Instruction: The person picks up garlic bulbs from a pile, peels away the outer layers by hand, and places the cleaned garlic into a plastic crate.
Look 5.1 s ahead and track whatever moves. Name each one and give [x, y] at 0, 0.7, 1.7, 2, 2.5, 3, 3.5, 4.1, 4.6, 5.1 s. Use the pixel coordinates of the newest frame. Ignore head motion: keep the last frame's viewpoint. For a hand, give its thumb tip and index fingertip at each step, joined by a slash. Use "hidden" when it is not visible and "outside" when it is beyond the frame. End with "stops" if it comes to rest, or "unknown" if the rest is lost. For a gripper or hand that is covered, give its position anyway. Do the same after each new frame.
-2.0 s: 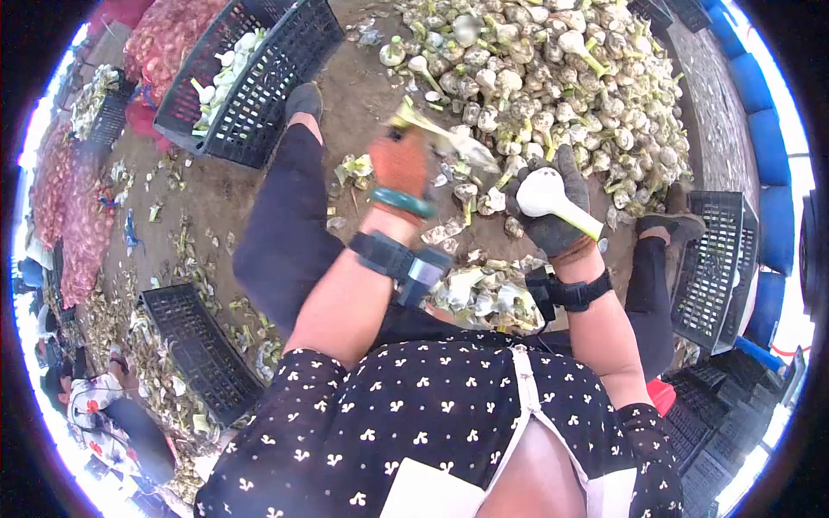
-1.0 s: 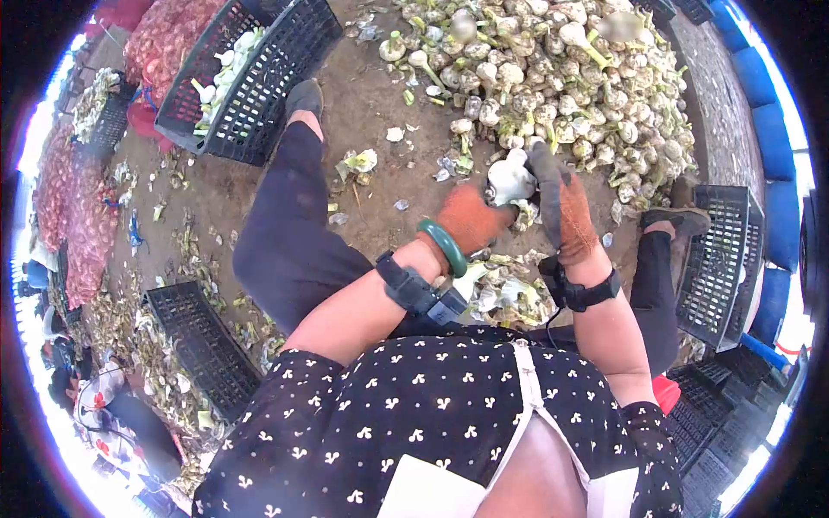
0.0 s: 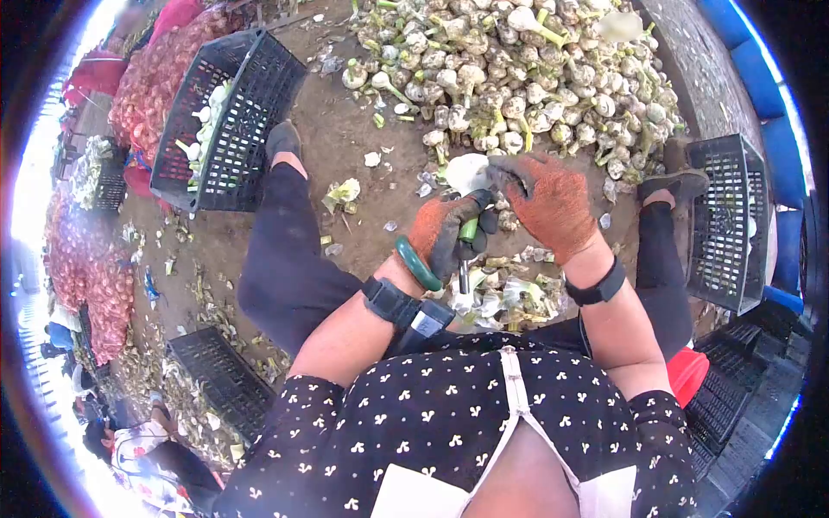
garlic bulb with stem: [468, 175] [479, 181] [484, 183] [486, 174] [495, 203] [598, 162] [752, 200] hidden hidden hidden
garlic bulb with stem: hidden hidden hidden hidden hidden hidden hidden [577, 158] [474, 309] [483, 214]
small metal knife: [464, 275] [467, 288] hidden hidden hidden [434, 256] [432, 264] [462, 197] [437, 198] [421, 174]
left hand: [478, 195]/[492, 203] [479, 194]/[503, 206] [479, 195]/[510, 206] [483, 195]/[499, 205] [458, 207]/[462, 180] [457, 215]/[460, 204] [434, 247]/[441, 246] [467, 206]/[471, 204] [441, 201]/[445, 203] [422, 182]/[430, 190]
right hand: [503, 181]/[501, 161] [522, 168]/[527, 153] [542, 159]/[543, 140] [496, 187]/[490, 151] [487, 224]/[484, 172] [624, 158]/[609, 145] [592, 153]/[598, 138] [620, 134]/[590, 119] [478, 217]/[446, 245] [477, 215]/[478, 179]

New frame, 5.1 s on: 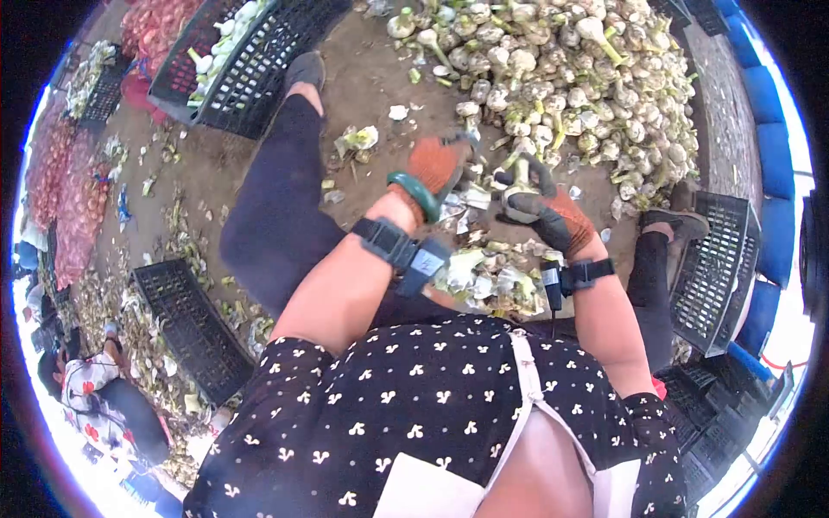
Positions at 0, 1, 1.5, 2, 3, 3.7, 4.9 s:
garlic bulb with stem: [519, 197] [553, 177] [551, 166] [534, 190] [527, 176] [617, 194] hidden
small metal knife: [468, 140] [513, 170] hidden hidden hidden [512, 236] [520, 152]
left hand: [467, 148]/[471, 158] [525, 173]/[523, 171] [532, 181]/[528, 160] [463, 139]/[453, 133] [503, 200]/[515, 175] [546, 202]/[552, 191] [524, 153]/[523, 161]
right hand: [518, 196]/[519, 161] [544, 199]/[562, 152] [581, 145]/[547, 140] [568, 154]/[525, 162] [568, 170]/[533, 168] [639, 187]/[618, 171] [542, 176]/[557, 134]

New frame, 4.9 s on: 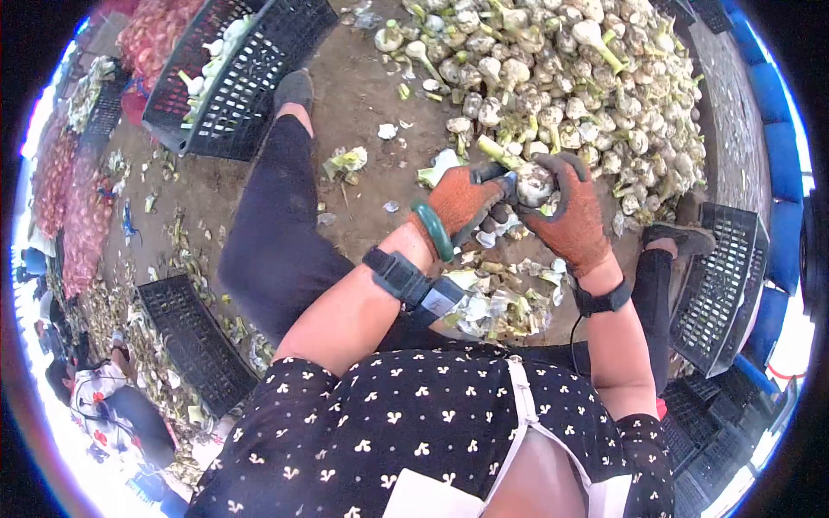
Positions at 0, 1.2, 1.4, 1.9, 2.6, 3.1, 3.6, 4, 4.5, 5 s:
garlic bulb with stem: [532, 184] [592, 167] [616, 159] [613, 203] [601, 206] [607, 210] [580, 228] [600, 187] [631, 222] hidden
small metal knife: [503, 183] hidden hidden hidden hidden hidden hidden hidden hidden [436, 206]
left hand: [506, 185]/[507, 190] [570, 135]/[563, 130] [573, 144]/[563, 126] [540, 97]/[532, 91] [590, 202]/[578, 185] [592, 194]/[589, 176] [572, 191]/[563, 165] [587, 212]/[600, 184] [610, 230]/[614, 181] [449, 160]/[460, 152]
right hand: [527, 207]/[544, 161] [611, 173]/[590, 143] [647, 151]/[608, 150] [641, 169]/[598, 165] [589, 207]/[584, 192] [593, 214]/[587, 196] [603, 203]/[578, 213] [595, 212]/[595, 200] [650, 212]/[630, 187] [617, 180]/[618, 173]

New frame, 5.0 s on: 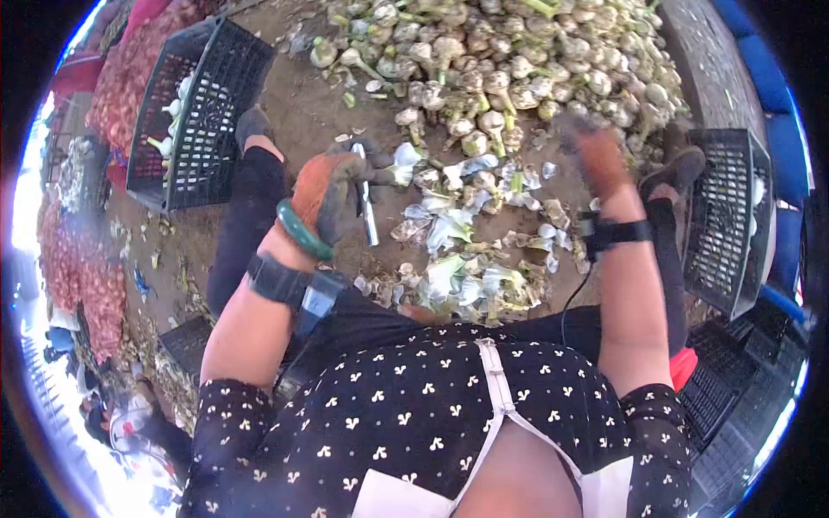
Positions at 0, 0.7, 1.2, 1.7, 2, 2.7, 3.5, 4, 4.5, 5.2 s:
garlic bulb with stem: hidden [487, 130] [525, 131] [530, 130] [529, 132] [521, 141] [519, 154] [539, 153] [545, 178] [518, 164]
small metal knife: [367, 207] [440, 166] [478, 144] [483, 138] [486, 135] hidden hidden hidden [458, 210] hidden
left hand: [364, 161]/[380, 150] [430, 175]/[437, 165] [490, 152]/[500, 147] [483, 143]/[487, 134] [494, 148]/[498, 144] [492, 151]/[501, 154] [493, 157]/[483, 151] [498, 166]/[504, 146] [465, 138]/[470, 135] [492, 173]/[500, 137]
right hand: [568, 128]/[572, 120] [502, 110]/[482, 117] [520, 154]/[536, 105] [535, 142]/[539, 109] [532, 149]/[534, 107] [520, 159]/[535, 114] [546, 137]/[512, 143] [552, 130]/[516, 135] [531, 151]/[527, 139] [518, 171]/[519, 147]

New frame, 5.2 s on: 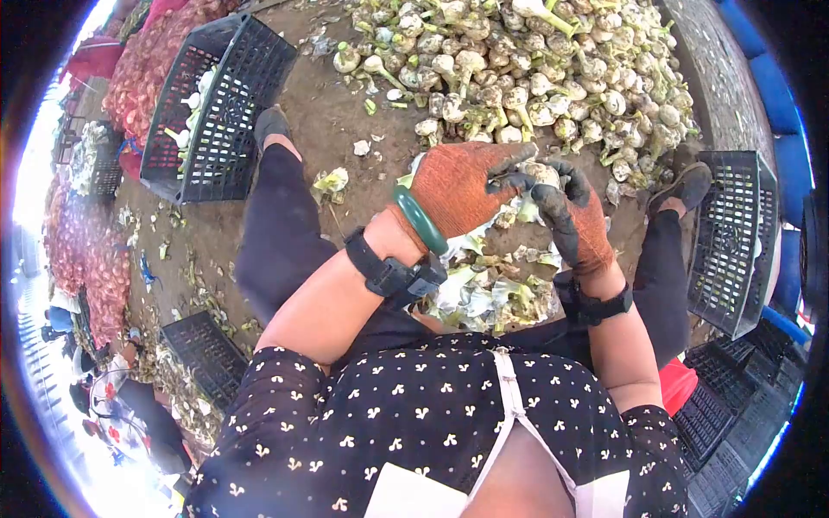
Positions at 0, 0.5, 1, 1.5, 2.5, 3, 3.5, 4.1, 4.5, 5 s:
garlic bulb with stem: [539, 179] [519, 231] [525, 189] [507, 167] hidden hidden hidden hidden hidden hidden
garlic bulb with stem: hidden hidden hidden hidden hidden hidden [468, 164] [491, 159] [534, 182] [538, 184]
small metal knife: hidden hidden hidden [473, 233] [353, 178] [399, 186] [395, 150] hidden hidden hidden
left hand: [514, 187]/[523, 152] [499, 202]/[514, 172] [519, 212]/[517, 185] [504, 194]/[504, 188] [334, 134]/[340, 122] [402, 157]/[411, 154] [391, 160]/[395, 144] [458, 165]/[468, 168] [513, 178]/[515, 186] [516, 169]/[511, 169]
right hand: [539, 186]/[539, 163] [522, 240]/[521, 218] [568, 162]/[556, 160] [534, 185]/[550, 160] [537, 191]/[536, 173] [507, 140]/[505, 137] [480, 177]/[471, 152] [490, 178]/[494, 125] [538, 203]/[531, 157] [528, 203]/[537, 154]

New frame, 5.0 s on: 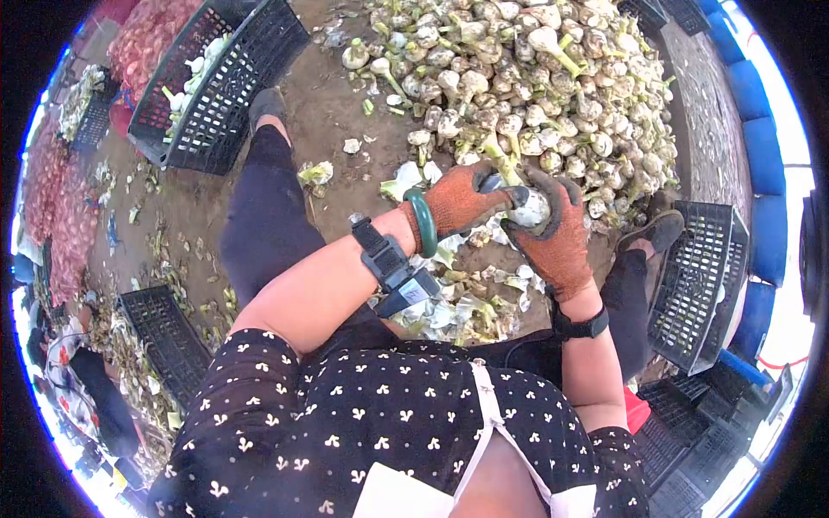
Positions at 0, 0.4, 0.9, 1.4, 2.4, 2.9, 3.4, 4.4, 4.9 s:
garlic bulb with stem: [527, 207] [529, 206] [541, 196] [522, 197] [510, 176] [550, 217] [762, 275] hidden hidden
garlic bulb with stem: hidden hidden hidden hidden hidden hidden hidden [502, 212] [536, 222]
small metal knife: hidden hidden hidden hidden hidden [494, 257] [413, 221] [451, 195] [512, 211]
left hand: [510, 190]/[503, 189] [500, 193]/[492, 193] [508, 220]/[526, 202] [497, 192]/[495, 168] [488, 197]/[502, 189] [537, 237]/[544, 207] [425, 192]/[439, 191] [453, 197]/[456, 192] [513, 214]/[515, 207]
right hand: [514, 223]/[531, 179] [510, 226]/[536, 176] [569, 181]/[539, 173] [552, 186]/[518, 179] [530, 226]/[542, 218] [592, 204]/[580, 190] [673, 215]/[683, 196] [505, 212]/[496, 201] [523, 238]/[548, 194]

